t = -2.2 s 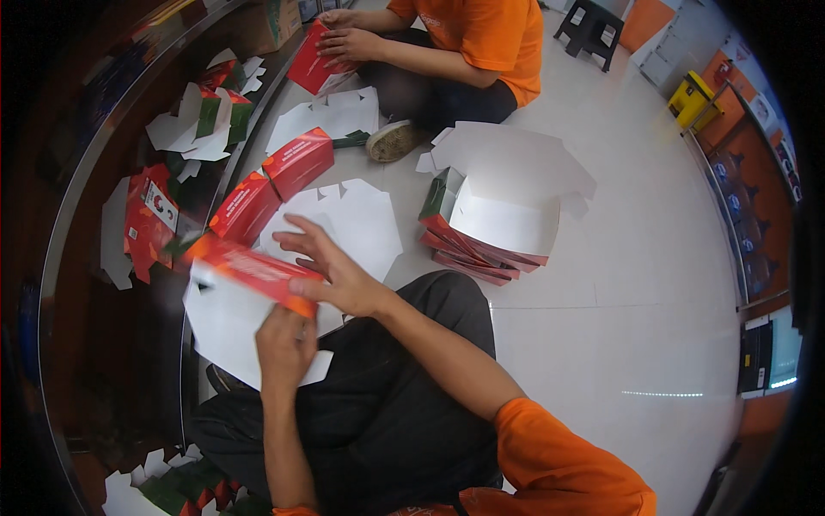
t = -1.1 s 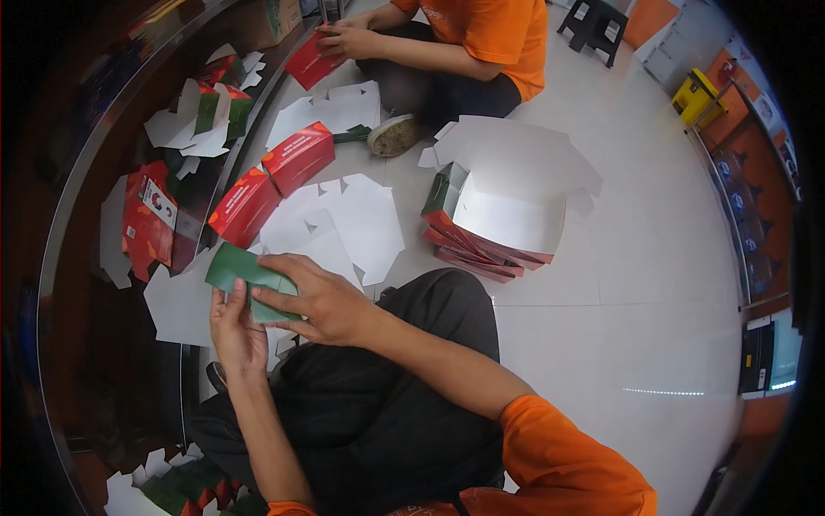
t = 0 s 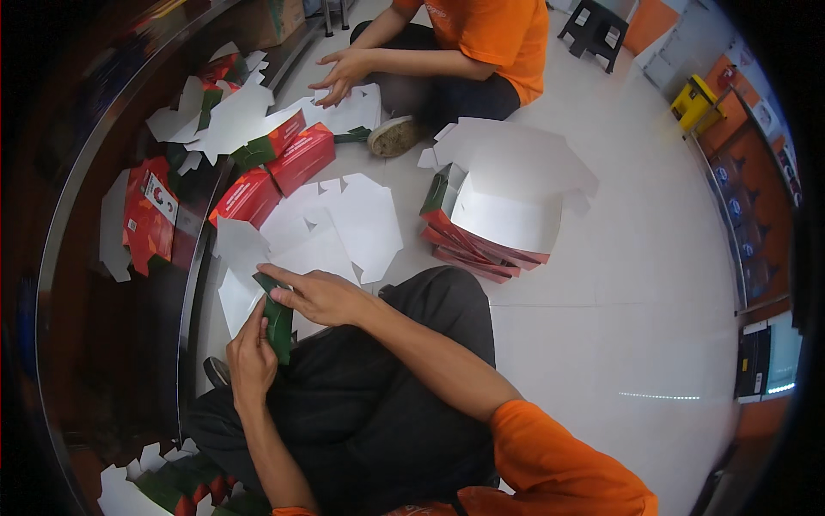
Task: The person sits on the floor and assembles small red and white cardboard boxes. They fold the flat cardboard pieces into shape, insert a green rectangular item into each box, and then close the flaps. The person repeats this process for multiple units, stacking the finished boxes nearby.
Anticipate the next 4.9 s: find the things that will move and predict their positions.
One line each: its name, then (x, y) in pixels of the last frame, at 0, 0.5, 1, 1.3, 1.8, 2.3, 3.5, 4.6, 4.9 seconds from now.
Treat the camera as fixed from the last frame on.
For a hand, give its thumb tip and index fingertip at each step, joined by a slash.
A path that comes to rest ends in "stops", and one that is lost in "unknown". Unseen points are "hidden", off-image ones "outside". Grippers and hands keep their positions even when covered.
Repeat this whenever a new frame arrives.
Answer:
red and green cardboard box with white inside: (253, 289) (259, 293) (261, 296) (244, 273) (509, 153) (485, 172) (491, 179) stops
red and green cardboard box with white inside: (307, 248) (307, 248) (307, 248) (307, 248) (307, 248) (307, 248) (240, 285) (229, 300) (187, 272)
left hand: (261, 319)/(262, 296) (251, 319)/(234, 289) (246, 315)/(227, 287) (287, 319)/(287, 308) (328, 343)/(319, 314) (317, 330)/(315, 322) (279, 301)/(277, 295) (277, 297)/(288, 294) (214, 241)/(227, 230)
right hand: (278, 295)/(269, 267) (277, 325)/(273, 301) (275, 340)/(269, 323) (292, 303)/(275, 269) (529, 190)/(530, 167) (508, 204)/(519, 179) (311, 260)/(316, 245) (295, 298)/(277, 260) (285, 312)/(257, 277)

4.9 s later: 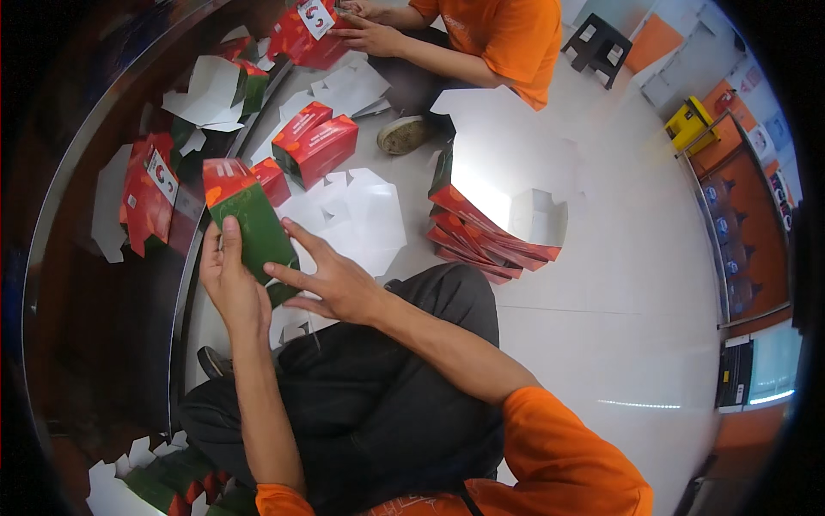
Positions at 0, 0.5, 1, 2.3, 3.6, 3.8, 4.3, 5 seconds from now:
red and green cardboard box with white inside: (251, 239) (295, 251) (289, 261) (281, 283) (257, 256) (255, 253) (246, 298) (262, 277)
left hand: (226, 224)/(238, 213) (262, 242)/(244, 224) (261, 248)/(246, 234) (331, 325)/(340, 310) (252, 306)/(267, 280) (257, 302)/(266, 280) (233, 267)/(246, 250) (281, 274)/(281, 263)
right hand: (292, 303)/(269, 264) (303, 292)/(288, 262) (303, 300)/(292, 273) (343, 233)/(334, 196) (362, 220)/(364, 199) (361, 221)/(364, 192) (316, 294)/(271, 285) (314, 290)/(292, 251)

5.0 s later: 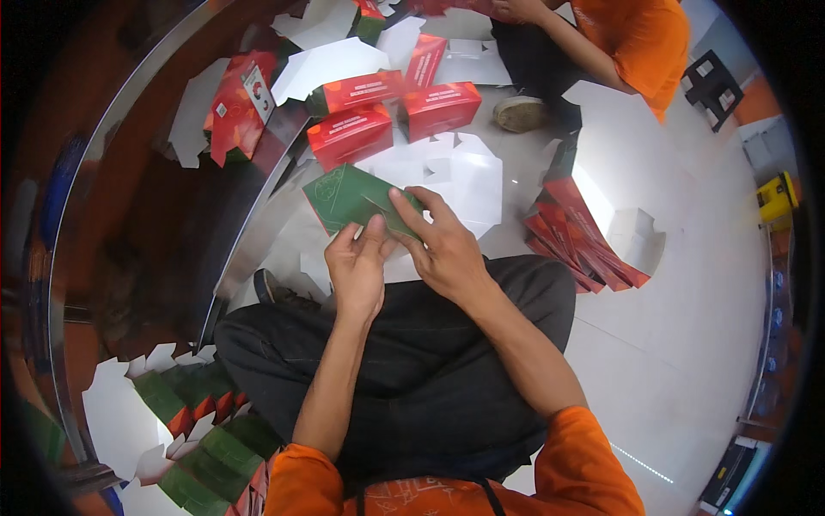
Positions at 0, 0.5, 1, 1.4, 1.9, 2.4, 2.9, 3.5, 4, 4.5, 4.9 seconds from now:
red and green cardboard box with white inside: (358, 213) (367, 225) (368, 218) (361, 225) (586, 115) (636, 176) (623, 181) stops
red and green cardboard box with white inside: (432, 183) (432, 183) (432, 183) (432, 183) (432, 183) (432, 183) (366, 230) (367, 218) (360, 206) (415, 210) (379, 229)
left hand: (375, 216)/(377, 205) (359, 263)/(364, 231) (331, 247)/(310, 215) (337, 240)/(324, 203) (388, 261)/(382, 235) (400, 281)/(398, 266) (361, 228)/(365, 226) (380, 232)/(387, 228) (395, 215)/(403, 205) (395, 169)/(385, 160) (365, 243)/(363, 223)
right hand: (404, 242)/(393, 195) (393, 243)/(393, 206) (387, 226)/(400, 217) (376, 259)/(372, 226) (633, 182)/(633, 124) (644, 224)/(650, 195) (502, 212)/(503, 172) (422, 223)/(416, 208) (437, 211)/(439, 174) (424, 283)/(405, 232) (384, 281)/(393, 215)

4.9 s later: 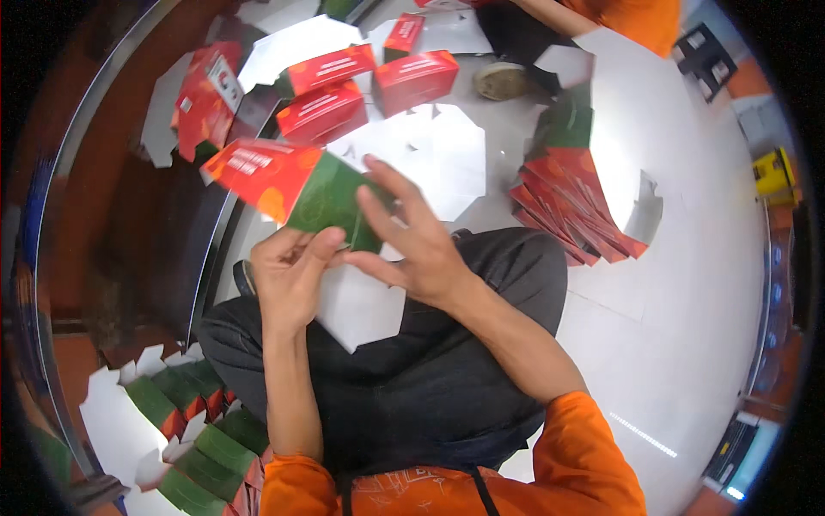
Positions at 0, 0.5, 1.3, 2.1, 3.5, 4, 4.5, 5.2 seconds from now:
red and green cardboard box with white inside: (322, 213) (327, 208) (319, 219) (353, 228) (294, 216) (354, 217) (340, 224) (721, 162)
left hand: (324, 228)/(322, 206) (331, 213)/(325, 194) (323, 225)/(327, 214) (422, 307)/(412, 252) (339, 250)/(330, 216) (321, 260)/(299, 225) (305, 249)/(277, 213) (360, 261)/(362, 222)
right hand: (350, 266)/(347, 195) (360, 265)/(355, 213) (369, 254)/(360, 231) (453, 201)/(435, 142) (369, 244)/(358, 210) (381, 207)/(394, 216) (353, 272)/(345, 240) (721, 235)/(735, 189)

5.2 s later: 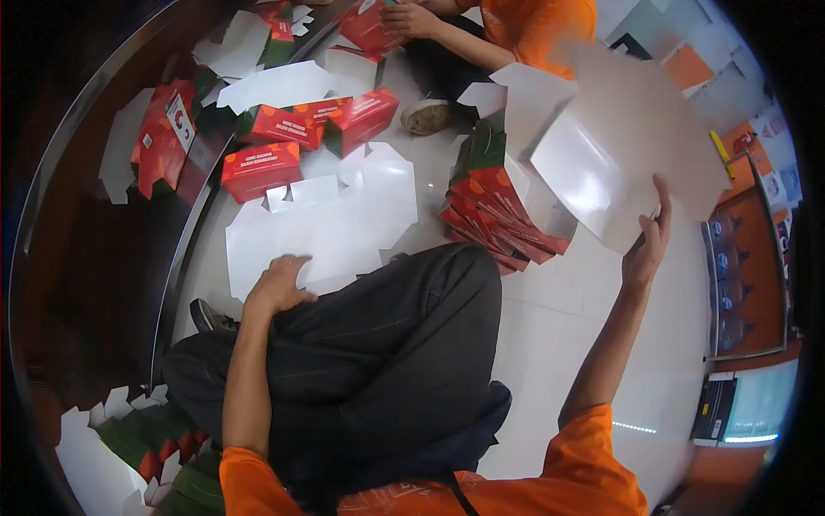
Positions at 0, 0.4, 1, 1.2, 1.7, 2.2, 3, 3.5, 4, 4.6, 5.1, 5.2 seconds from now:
red and green cardboard box with white inside: (619, 155) (514, 153) stops
red and green cardboard box with white inside: (309, 239) (306, 239) (310, 241) (312, 233) (311, 232) (298, 226) (281, 232) (288, 232) (311, 215) (279, 243) (290, 233) (293, 236)
left hand: (313, 291)/(312, 254) (310, 279)/(309, 272) (308, 271)/(308, 267) (305, 256)/(306, 252) (325, 255)/(327, 249) (318, 249)/(319, 242) (273, 224)/(266, 203) (292, 230)/(281, 211) (358, 283)/(367, 263) (275, 233)/(269, 204) (294, 237)/(278, 208) (298, 238)/(284, 209)
right hand: (637, 217)/(648, 177) (596, 202)/(600, 183) (411, 252)/(401, 222) (394, 251)/(377, 238) (363, 255)/(357, 238) (356, 247)/(350, 203) (318, 253)/(305, 200) (324, 255)/(314, 231) (359, 184)/(361, 145) (325, 272)/(311, 234) (317, 265)/(305, 225) (315, 265)/(306, 220)

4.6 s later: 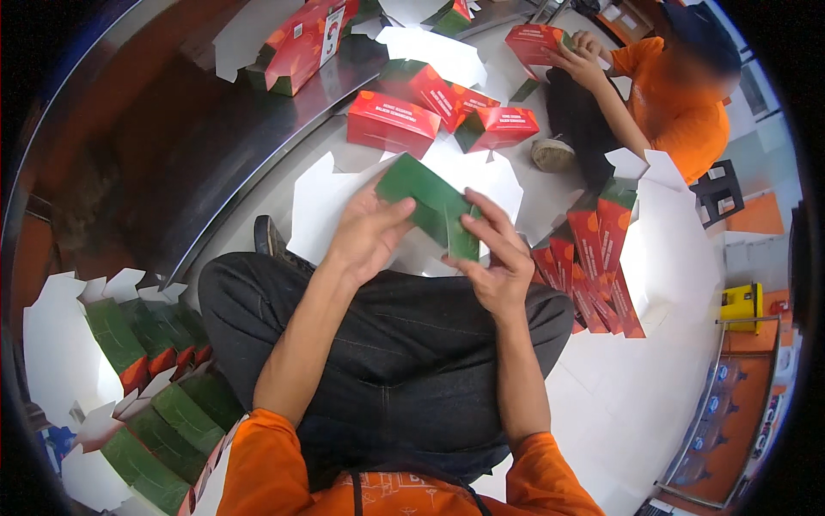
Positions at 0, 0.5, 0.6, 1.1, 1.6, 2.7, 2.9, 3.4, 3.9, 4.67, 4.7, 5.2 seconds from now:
red and green cardboard box with white inside: (655, 243) (655, 243) (655, 243) (655, 243) (655, 243) (655, 243) (655, 243) (670, 264) (773, 367) (602, 114) (629, 116) (407, 176)
red and green cardboard box with white inside: (406, 209) (418, 204) (419, 207) (412, 203) (416, 202) (414, 173) (415, 182) (425, 178) (357, 128) (384, 129) (391, 135) (399, 228)
left hand: (413, 198)/(411, 165) (429, 211)/(421, 174) (432, 214)/(426, 179) (415, 236)/(416, 189) (407, 225)/(419, 189) (361, 170)/(319, 141) (362, 196)/(344, 168) (374, 188)/(365, 166) (329, 182)/(309, 156) (365, 190)/(365, 170) (361, 190)/(356, 167) (355, 205)/(359, 205)
right hand: (442, 261)/(454, 220) (429, 247)/(444, 206) (427, 246)/(445, 201) (451, 241)/(463, 201) (438, 225)/(442, 211) (461, 211)/(470, 177) (455, 212)/(460, 187) (643, 326)/(643, 318) (734, 361)/(747, 353) (571, 234)/(572, 215) (584, 239)/(585, 220) (427, 238)/(421, 228)

